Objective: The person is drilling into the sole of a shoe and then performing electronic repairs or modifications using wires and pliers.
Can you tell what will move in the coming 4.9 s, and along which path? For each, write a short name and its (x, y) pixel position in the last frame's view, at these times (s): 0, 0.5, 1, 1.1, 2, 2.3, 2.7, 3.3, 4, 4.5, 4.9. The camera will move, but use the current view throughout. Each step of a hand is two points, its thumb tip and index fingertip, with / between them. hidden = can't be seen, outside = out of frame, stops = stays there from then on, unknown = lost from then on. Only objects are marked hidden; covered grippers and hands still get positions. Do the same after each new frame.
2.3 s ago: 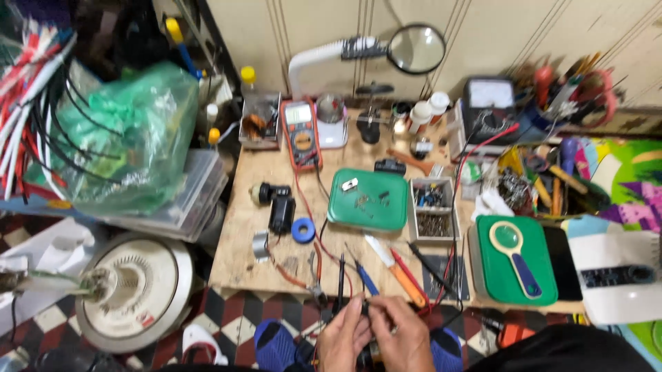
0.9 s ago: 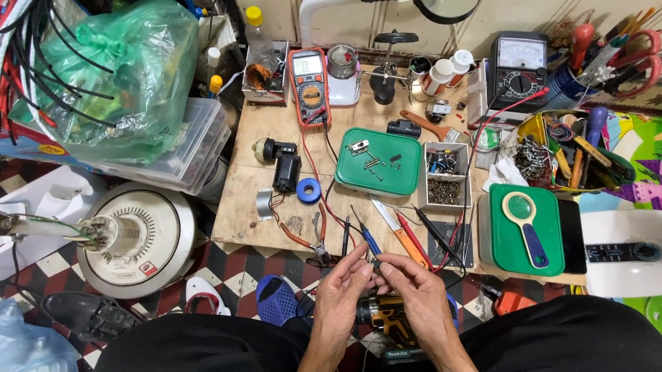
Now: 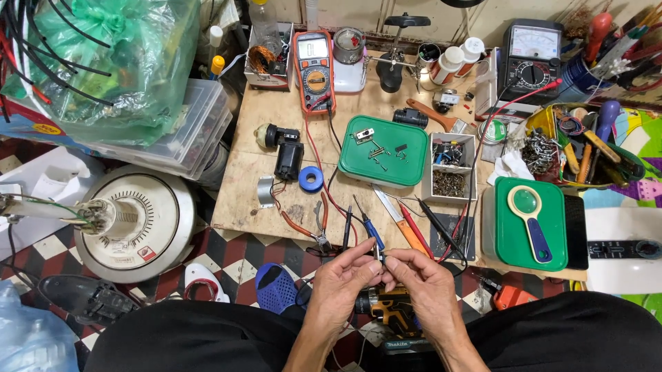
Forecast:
right hand: (391, 265)/(383, 257) (386, 267)/(382, 254) (384, 271)/(380, 254) (384, 271)/(379, 254) (382, 273)/(377, 257) (383, 273)/(377, 257) (384, 271)/(379, 256) (382, 271)/(381, 255) (380, 274)/(378, 256) stops

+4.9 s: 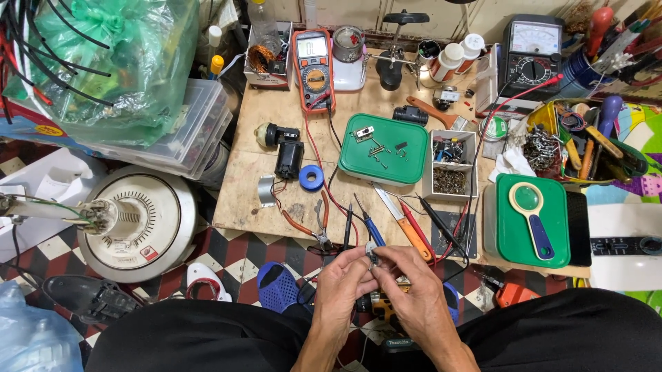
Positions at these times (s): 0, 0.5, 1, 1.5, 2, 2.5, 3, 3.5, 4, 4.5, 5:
left hand: (366, 262)/(370, 252) (367, 264)/(372, 253) (370, 265)/(375, 256) (369, 265)/(378, 257) (369, 264)/(379, 260) (369, 274)/(373, 265) (366, 271)/(372, 261) (368, 272)/(372, 263) (361, 263)/(365, 254) (366, 266)/(371, 254) (365, 265)/(371, 253)
right hand: (377, 274)/(375, 253) (387, 265)/(382, 261) (387, 266)/(382, 263) (388, 266)/(384, 265) (388, 267)/(385, 268) (390, 273)/(386, 271) (420, 167)/(419, 162) (411, 166)/(409, 164) (411, 180)/(408, 186) (396, 253)/(391, 251) (385, 260)/(382, 265)

